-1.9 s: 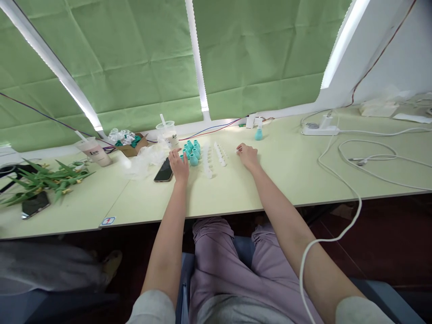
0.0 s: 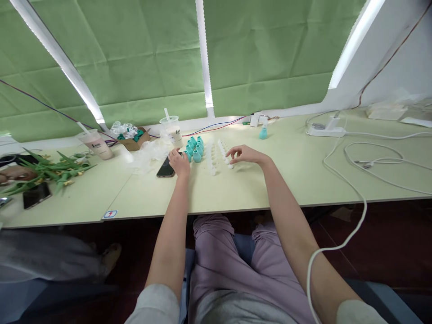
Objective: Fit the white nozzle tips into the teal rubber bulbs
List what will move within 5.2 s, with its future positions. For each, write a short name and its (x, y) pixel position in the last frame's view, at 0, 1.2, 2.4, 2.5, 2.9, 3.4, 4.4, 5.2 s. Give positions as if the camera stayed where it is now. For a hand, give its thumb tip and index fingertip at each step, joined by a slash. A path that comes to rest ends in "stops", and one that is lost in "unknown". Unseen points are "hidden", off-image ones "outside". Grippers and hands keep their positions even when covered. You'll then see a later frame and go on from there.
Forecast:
white nozzle tip: (231, 165) (219, 146) (214, 151) (214, 149) (213, 150) (215, 150) (215, 149) (212, 148)
left hand: (183, 153)/(180, 149) (217, 153)/(215, 148) (214, 151)/(214, 149) (214, 151)/(213, 149) (213, 151)/(213, 150) (214, 151)/(215, 150) (214, 151)/(214, 146) (213, 150)/(214, 146)
right hand: (230, 162)/(228, 158) (219, 146)/(218, 144) (214, 150)/(215, 149) (214, 150)/(215, 148) (215, 150)/(214, 151) (215, 150)/(216, 151) (217, 149)/(218, 144) unknown

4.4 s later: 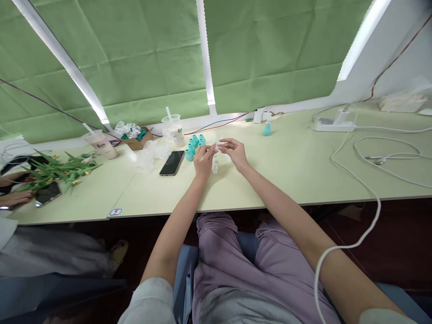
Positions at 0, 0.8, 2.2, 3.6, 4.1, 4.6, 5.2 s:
white nozzle tip: (217, 147) (215, 146) (229, 163) stops
left hand: (216, 149)/(216, 144) (215, 148)/(216, 144) (230, 161)/(231, 164) (181, 156)/(183, 148) (176, 154)/(180, 146) (176, 153)/(181, 146) (176, 154)/(177, 147)

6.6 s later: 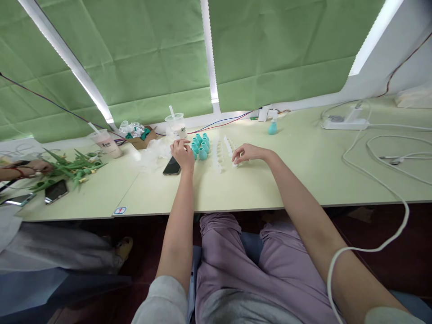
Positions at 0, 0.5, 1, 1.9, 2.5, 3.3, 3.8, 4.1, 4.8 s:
teal rubber bulb: (273, 129) (273, 129) (268, 128) (212, 147) (187, 145) (195, 158) stops
white nozzle tip: (275, 119) (275, 119) (259, 126) (222, 143) (249, 134) (245, 142) (245, 143) (243, 143) (237, 142)
left hand: (184, 147)/(190, 143) (171, 153)/(176, 147) (174, 151)/(178, 145) (219, 148)/(220, 144) (193, 140)/(189, 140) (195, 152)/(191, 152) (196, 153)/(193, 152) (196, 152)/(193, 152) (202, 144)/(195, 139)
right hand: (234, 165)/(233, 162) (239, 145)/(238, 141) (264, 120)/(278, 104) (221, 145)/(222, 143) (244, 134)/(242, 132) (240, 141)/(240, 142) (239, 140)/(241, 141) (238, 142)/(241, 142) (235, 140)/(237, 141)

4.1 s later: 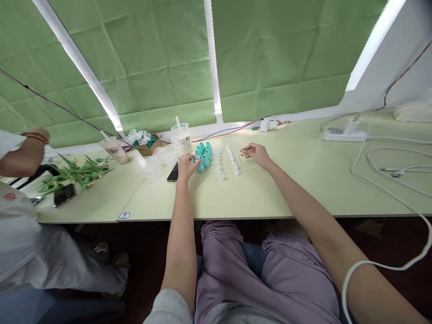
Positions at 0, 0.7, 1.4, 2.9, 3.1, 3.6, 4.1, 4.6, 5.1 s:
white nozzle tip: (245, 153) (239, 152) (228, 149) (227, 145) (227, 146) (229, 147) (235, 158) (238, 173) (239, 178)
left hand: (200, 160)/(197, 160) (206, 153)/(199, 147) (229, 151)/(228, 150) (223, 148)/(227, 143) (224, 148)/(226, 144) (226, 149)/(229, 144) (233, 160)/(234, 158) (237, 172)/(239, 169) (240, 179)/(240, 176)
right hand: (240, 151)/(243, 152) (237, 150)/(240, 150) (228, 148)/(230, 149) (227, 146)/(226, 143) (227, 147)/(226, 146) (230, 145)/(230, 145) (247, 163)/(248, 163) (244, 165)/(244, 166) (244, 166)/(243, 165)

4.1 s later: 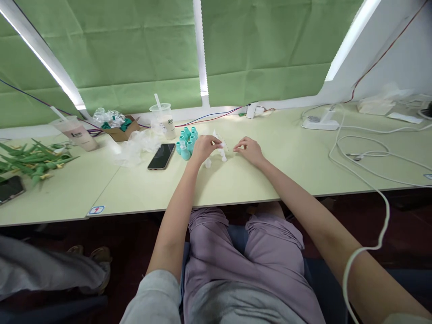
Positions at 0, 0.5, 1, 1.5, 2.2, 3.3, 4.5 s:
teal rubber bulb: (186, 154) (186, 154) (186, 154) (186, 154) (186, 154) hidden (210, 145)
white nozzle tip: (223, 145) (226, 160) (227, 166) stops
white nozzle tip: hidden hidden hidden hidden hidden (184, 123) (215, 136)
left hand: (221, 147)/(221, 145) (225, 159)/(226, 157) (228, 166)/(227, 163) (228, 167)/(229, 164) (223, 150)/(222, 146) (185, 124)/(190, 123) (217, 150)/(217, 133)
right hand: (234, 150)/(235, 150) (230, 153)/(231, 154) (231, 154)/(230, 153) (230, 154)/(230, 153) (230, 154)/(230, 153) (227, 142)/(224, 142) (218, 138)/(218, 139)

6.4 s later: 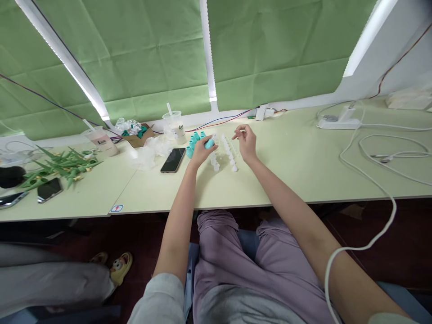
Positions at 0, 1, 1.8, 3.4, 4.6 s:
teal rubber bulb: (209, 144) (200, 143) (216, 144) hidden (197, 157)
white nozzle tip: (214, 138) (204, 137) (223, 141) (222, 146) (219, 168)
left hand: (217, 146)/(216, 138) (208, 143)/(206, 138) (220, 148)/(221, 134) unknown
right hand: (235, 129)/(233, 133) (222, 161)/(221, 162) (218, 142)/(219, 142) (219, 150)/(220, 143) (218, 176)/(214, 169)

